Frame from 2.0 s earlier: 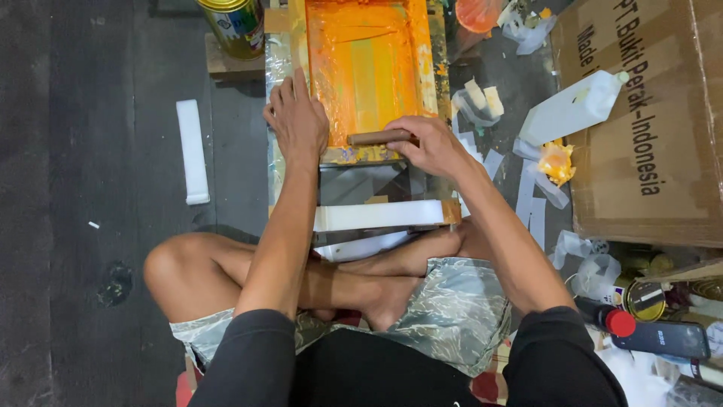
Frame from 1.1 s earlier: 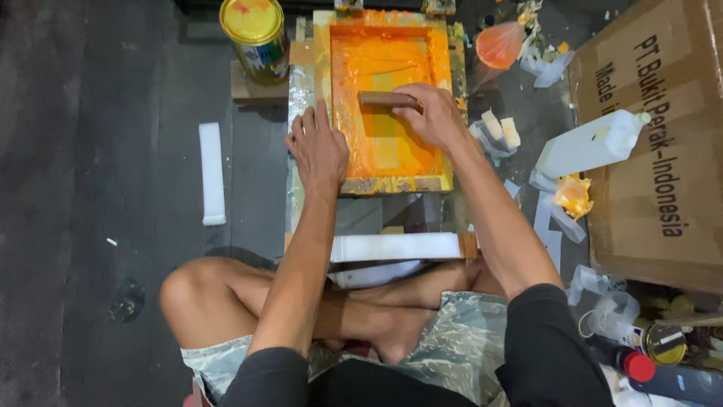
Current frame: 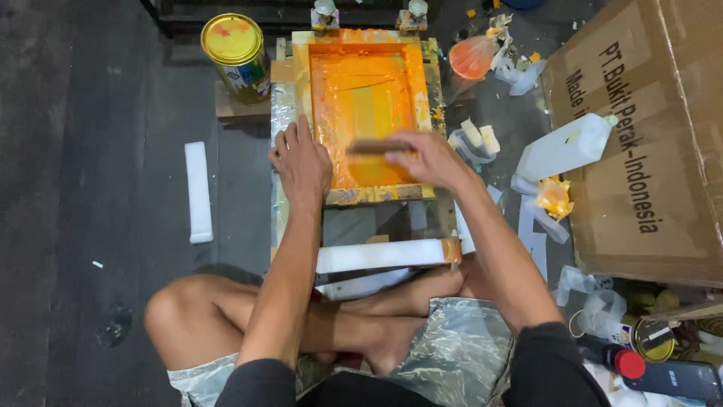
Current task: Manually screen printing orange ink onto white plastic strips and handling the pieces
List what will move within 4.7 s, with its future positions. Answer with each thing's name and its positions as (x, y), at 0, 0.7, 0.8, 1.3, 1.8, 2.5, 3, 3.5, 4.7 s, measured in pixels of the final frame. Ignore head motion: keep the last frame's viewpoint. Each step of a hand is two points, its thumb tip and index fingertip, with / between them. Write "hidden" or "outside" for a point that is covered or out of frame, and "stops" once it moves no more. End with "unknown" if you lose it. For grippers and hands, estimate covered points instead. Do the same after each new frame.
wooden squeegee: (378, 147) (376, 163) (379, 175) (381, 174) (368, 99) (382, 182) (378, 138) (369, 123) (378, 125)
right hand: (393, 158)/(383, 147) (387, 166)/(380, 156) (390, 183)/(384, 168) (392, 181)/(386, 173) (377, 105)/(368, 93) (393, 187)/(384, 175) (391, 149)/(379, 144) (382, 129)/(371, 117) (390, 134)/(380, 123)

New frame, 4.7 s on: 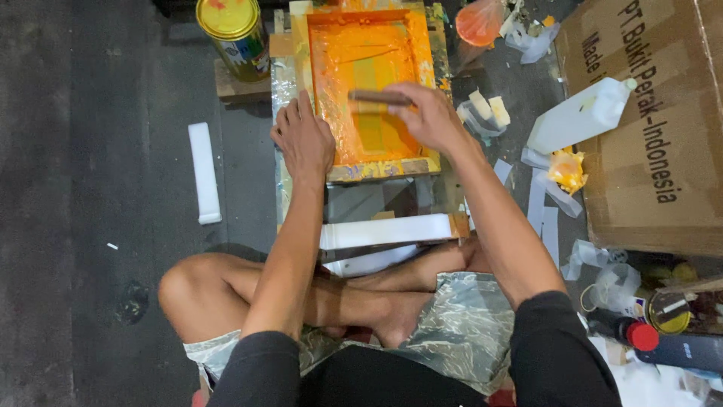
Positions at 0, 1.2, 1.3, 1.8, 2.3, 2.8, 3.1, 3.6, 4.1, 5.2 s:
wooden squeegee: (380, 98) (381, 151) (380, 112) (366, 87) (383, 162) (380, 107) (368, 69) (376, 147) (382, 161) (378, 158)
left hand: (318, 120)/(304, 95) (317, 121)/(305, 95) (318, 121)/(304, 96) (318, 121)/(304, 95) (322, 129)/(305, 101) (320, 134)/(306, 106) stops
right hand: (392, 107)/(381, 96) (394, 154)/(383, 145) (397, 123)/(383, 110) (380, 98)/(370, 84) (395, 161)/(383, 152) (395, 113)/(384, 103) (378, 77)/(369, 61) (390, 153)/(380, 137) (395, 165)/(384, 155) (393, 162)/(382, 150)

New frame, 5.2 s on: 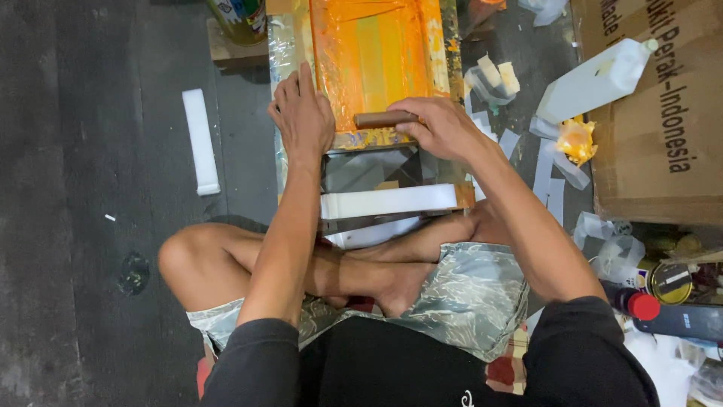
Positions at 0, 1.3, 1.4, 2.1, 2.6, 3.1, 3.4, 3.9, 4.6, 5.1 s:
wooden squeegee: (385, 119) (387, 114) (389, 119) (446, 84) stops
wooden printing screen with orange ink: (374, 57) (374, 57) (374, 57) (368, 62) (363, 73) (367, 82) (377, 69) (379, 43) (370, 61) (375, 76)
single translucent plastic strip: hidden hidden hidden hidden hidden hidden (382, 127) (382, 127) (455, 177) (434, 165)
left hand: (317, 95)/(306, 66) (320, 98)/(305, 67) (318, 99)/(305, 67) (316, 96)/(302, 65) (313, 97)/(290, 70) (320, 145)/(291, 107) (317, 121)/(271, 74) (309, 64)/(270, 22) (327, 143)/(282, 99) (412, 155)/(395, 101)
right hand: (399, 126)/(388, 113) (400, 118)/(386, 106) (401, 128)/(391, 114) (440, 102)/(447, 99) (459, 120)/(464, 109) (424, 144)/(421, 133) (395, 164)/(391, 154) (393, 163)/(379, 156) (521, 143)/(523, 129) (474, 146)/(472, 148)

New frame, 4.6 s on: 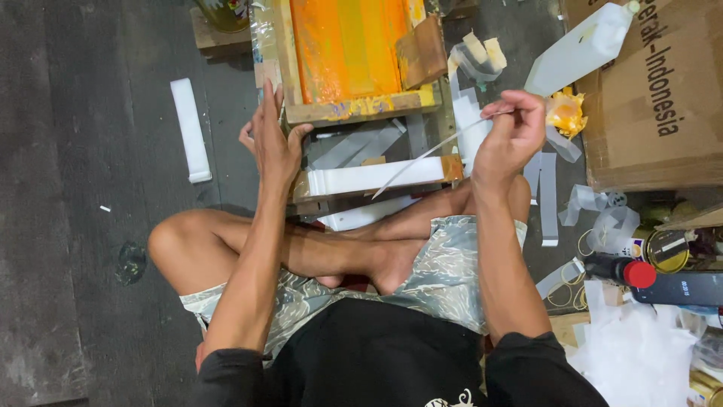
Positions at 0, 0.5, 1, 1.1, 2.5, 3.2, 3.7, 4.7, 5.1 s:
wooden printing screen with orange ink: (352, 43) (354, 65) stops
single translucent plastic strip: (435, 147) (409, 131) (429, 167) (427, 174) (375, 162) (220, 203) (192, 136) (197, 131) (199, 133)
left hand: (313, 127)/(265, 83) (393, 129)/(374, 77) (417, 177)/(427, 177) (398, 186)/(408, 187) (311, 208)/(349, 201) (195, 189)/(207, 195) (174, 151)/(175, 144) (199, 151)/(195, 144) (197, 150)/(195, 145)
right hand: (502, 113)/(503, 98) (453, 115)/(450, 116) (422, 169)/(417, 161) (454, 165)/(448, 161) (374, 155)/(385, 139) (221, 205)/(222, 203) (199, 141)/(203, 134) (205, 151)/(207, 144) (207, 150)/(207, 143)

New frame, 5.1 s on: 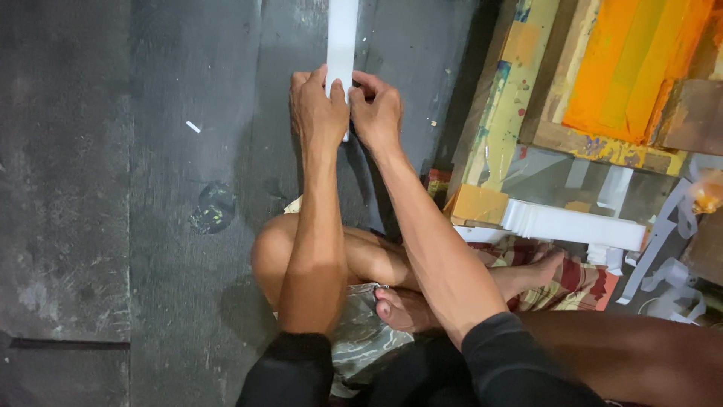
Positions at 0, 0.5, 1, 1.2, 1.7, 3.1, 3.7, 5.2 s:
left hand: (336, 80)/(326, 66) (327, 80)/(328, 83) (326, 91)/(331, 96) (324, 92)/(330, 97) (318, 88)/(323, 103) (648, 239)/(653, 223) outside (554, 228)/(557, 217)
right hand: (356, 88)/(351, 74) (359, 95)/(357, 85) (361, 109)/(358, 101) (359, 111)/(355, 103) (368, 116)/(367, 102) (653, 242)/(672, 219) outside (615, 234)/(619, 224)

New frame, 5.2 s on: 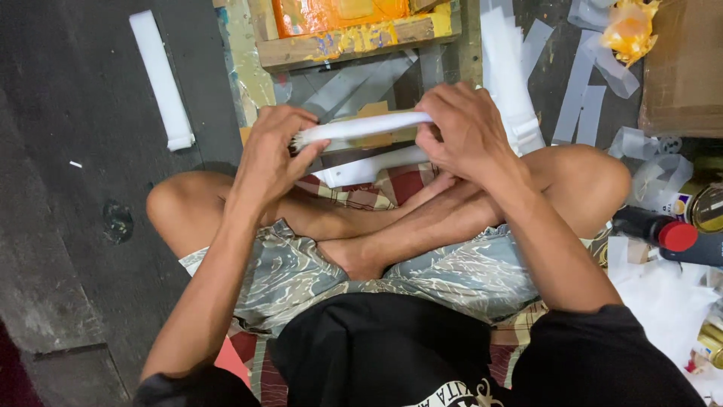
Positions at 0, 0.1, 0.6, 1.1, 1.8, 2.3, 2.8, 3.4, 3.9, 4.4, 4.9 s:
stack of white plastic strips: (364, 125) (363, 123) (369, 118) (372, 127) (376, 108) (380, 120) (380, 123) (382, 122) (371, 119) (375, 131) (380, 127)
left hand: (324, 142)/(320, 130) (321, 141)/(312, 133) (319, 134)/(315, 127) (341, 149)/(303, 101) (302, 97)/(282, 51) (322, 139)/(296, 90) (335, 142)/(333, 120) (359, 138)/(357, 128) (310, 134)/(304, 128) (317, 138)/(311, 133) (311, 136)/(315, 117)
right hand: (424, 126)/(422, 115) (425, 125)/(422, 108) (432, 117)/(423, 106) (441, 116)/(425, 114) (445, 109)/(432, 82) (440, 125)/(430, 93) (437, 123)/(420, 108) (435, 123)/(425, 112) (443, 122)/(444, 106) (449, 138)/(441, 116) (457, 125)/(450, 106)

